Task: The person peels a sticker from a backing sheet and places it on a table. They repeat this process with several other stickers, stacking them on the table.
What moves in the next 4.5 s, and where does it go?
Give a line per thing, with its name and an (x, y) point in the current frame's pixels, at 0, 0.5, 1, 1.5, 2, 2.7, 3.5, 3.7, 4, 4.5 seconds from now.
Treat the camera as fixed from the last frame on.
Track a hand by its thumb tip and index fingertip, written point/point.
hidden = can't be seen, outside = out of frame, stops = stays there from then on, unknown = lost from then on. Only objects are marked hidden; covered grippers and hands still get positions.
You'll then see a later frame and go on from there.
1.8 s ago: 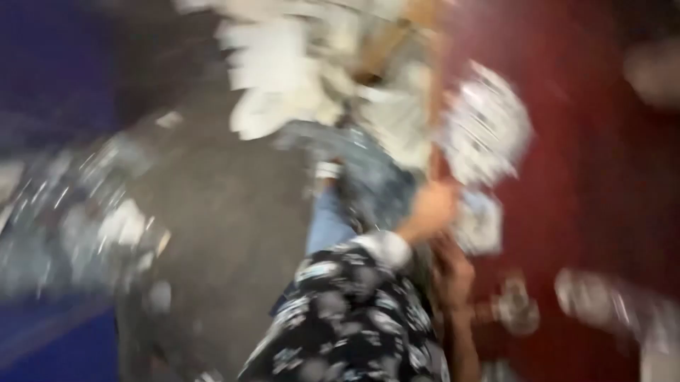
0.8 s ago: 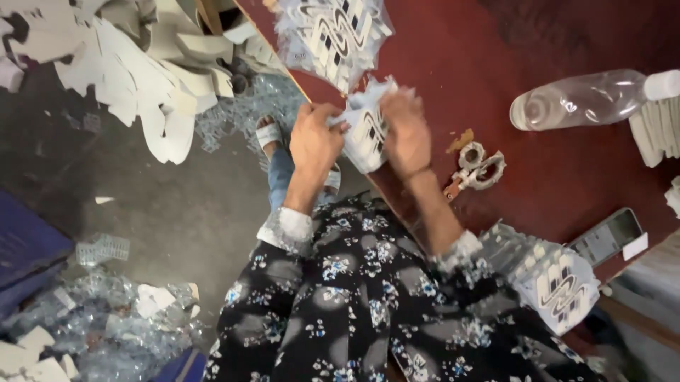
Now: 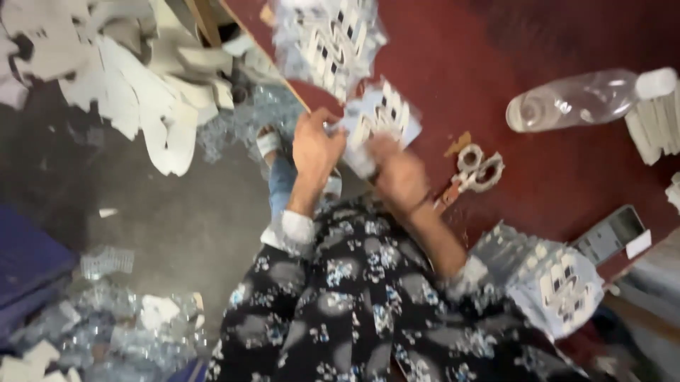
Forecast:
small wiping rag: (363, 161) (371, 144) (379, 125) (380, 109) (381, 94) (358, 142) (387, 150) (386, 148) hidden hidden
clear sheet with wavy sticker: (380, 123) (379, 122) (325, 44) (325, 44) (325, 44) (325, 44) (325, 44) (325, 44) (325, 44) hidden
clear sheet with wavy sticker: hidden hidden (373, 123) (373, 123) (373, 123) (373, 123) (370, 127) (370, 127) (370, 133) outside
left hand: (341, 126)/(335, 118) (346, 123)/(346, 117) (343, 128)/(334, 109) (343, 133)/(337, 121) (344, 137)/(336, 122) (346, 137)/(343, 127) (351, 144)/(348, 132) (353, 143)/(346, 131) (353, 145)/(352, 139) (330, 133)/(326, 116)
right hand: (382, 167)/(368, 141) (395, 146)/(391, 139) (393, 126)/(397, 109) (372, 130)/(363, 112) (375, 127)/(369, 111) (368, 148)/(366, 136) (387, 149)/(383, 134) stops

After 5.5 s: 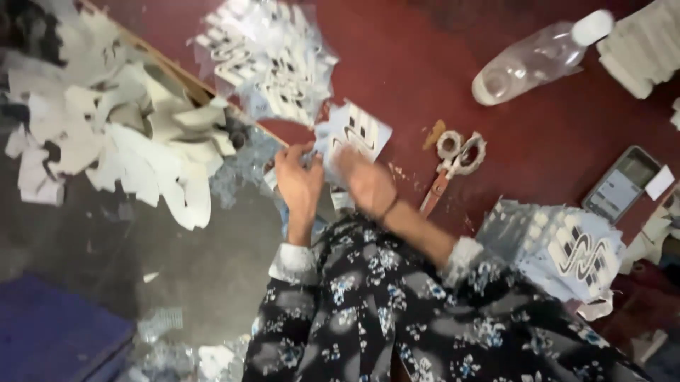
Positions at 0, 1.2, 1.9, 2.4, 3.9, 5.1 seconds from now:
small wiping rag: hidden hidden hidden (350, 149) (353, 146) (340, 139)
left hand: (319, 151)/(311, 139) (312, 160)/(304, 145) (313, 152)/(299, 141) (315, 154)/(313, 145) (334, 136)/(332, 126) (328, 151)/(321, 140)
right hand: (345, 165)/(342, 153) (341, 185)/(329, 158) (341, 172)/(336, 158) (366, 164)/(353, 154) (373, 170)/(354, 148) (358, 155)/(347, 141)

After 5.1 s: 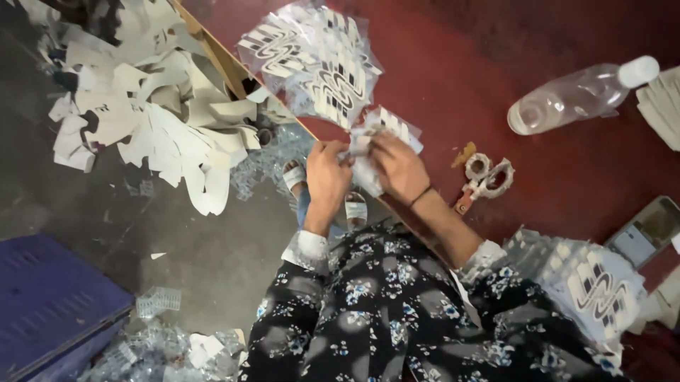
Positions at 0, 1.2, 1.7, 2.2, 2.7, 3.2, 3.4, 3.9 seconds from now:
small wiping rag: (363, 149) hidden (392, 135) (365, 137) (393, 107) (376, 113) (360, 135) (391, 116)
clear sheet with wavy sticker: (387, 136) (383, 138) (311, 72) stops
left hand: (349, 158)/(345, 146) (357, 138)/(356, 131) (359, 150)/(347, 130) (358, 149)/(350, 132) (360, 151)/(351, 135) (356, 154)/(348, 141) (353, 153)/(348, 141) (358, 160)/(348, 142)
right hand: (378, 166)/(370, 151) (405, 147)/(398, 136) (404, 142)/(402, 124) (386, 155)/(373, 130) (396, 149)/(378, 126) (382, 151)/(368, 128) (377, 150)/(363, 133) (396, 146)/(380, 124)

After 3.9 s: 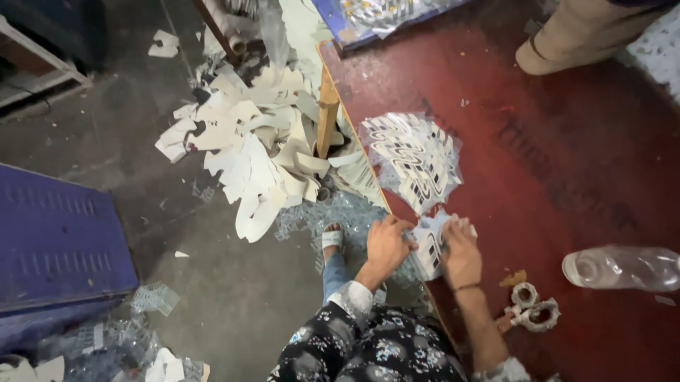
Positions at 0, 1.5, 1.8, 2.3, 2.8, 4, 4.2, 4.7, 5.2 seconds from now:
small wiping rag: (455, 224) (447, 220) (447, 218) (425, 237) (427, 236) (422, 240) (422, 235) (443, 218) (438, 224)
right hand: (449, 250)/(444, 226) (442, 253)/(433, 228) (442, 251)/(436, 226) (435, 256)/(429, 234) (430, 262)/(422, 234) (436, 254)/(430, 232) (436, 257)/(428, 236) (438, 248)/(433, 232) (439, 245)/(434, 230)

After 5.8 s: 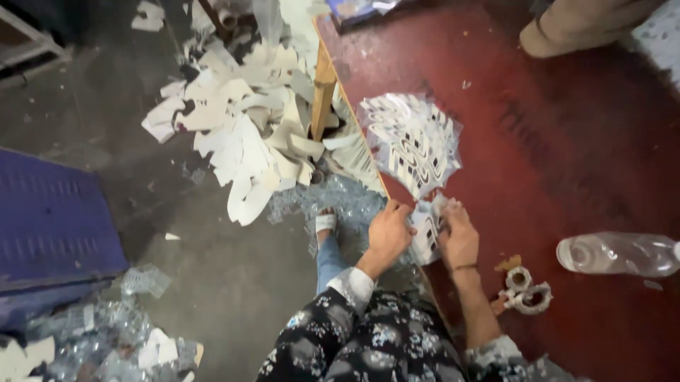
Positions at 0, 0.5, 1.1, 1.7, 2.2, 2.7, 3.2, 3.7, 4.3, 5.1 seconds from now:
small wiping rag: (446, 207) (442, 212) (430, 216) (416, 220) hidden hidden hidden (476, 226) (474, 223) (471, 218)
clear sheet with wavy sticker: (430, 231) (430, 231) (430, 224) (415, 154) (415, 154) (415, 154) (415, 154) hidden hidden hidden
clear sheet with wavy sticker: hidden hidden hidden (438, 225) (438, 225) (438, 225) (432, 231) (426, 162) (409, 154) (409, 154)
left hand: (413, 232)/(409, 215) (413, 231)/(409, 214) (413, 221)/(416, 212) (407, 216)/(405, 201) (404, 221)/(403, 212) (406, 232)/(403, 223) (404, 226)/(407, 216) (398, 172)/(393, 159) (407, 229)/(404, 215) (405, 233)/(402, 218)
right hand: (435, 231)/(430, 216) (441, 238)/(433, 216) (447, 230)/(445, 212) (435, 237)/(435, 215) (422, 240)/(422, 213) (430, 249)/(430, 223) (449, 237)/(450, 218) (478, 233)/(478, 219) (425, 250)/(422, 231) (473, 232)/(477, 216)

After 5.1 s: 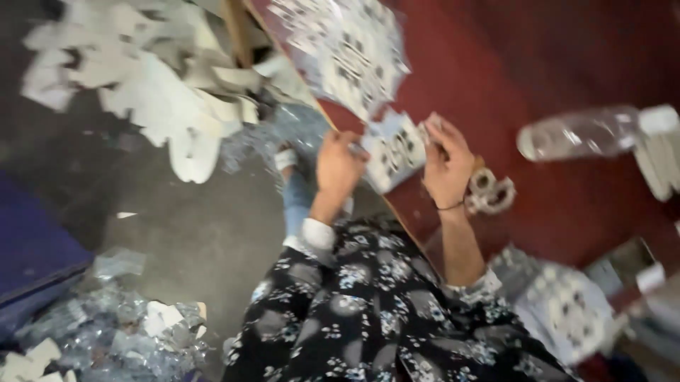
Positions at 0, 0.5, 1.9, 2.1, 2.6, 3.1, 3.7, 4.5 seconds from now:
small wiping rag: (432, 129) (370, 143) (409, 133) (369, 154) (395, 133) (376, 154) (395, 131) (396, 125)
right hand: (437, 145)/(438, 126) (377, 170)/(379, 140) (407, 155)/(397, 139) (384, 172)/(372, 154) (398, 156)/(388, 133) (382, 158)/(375, 147) (395, 156)/(391, 137) (393, 150)/(386, 137)

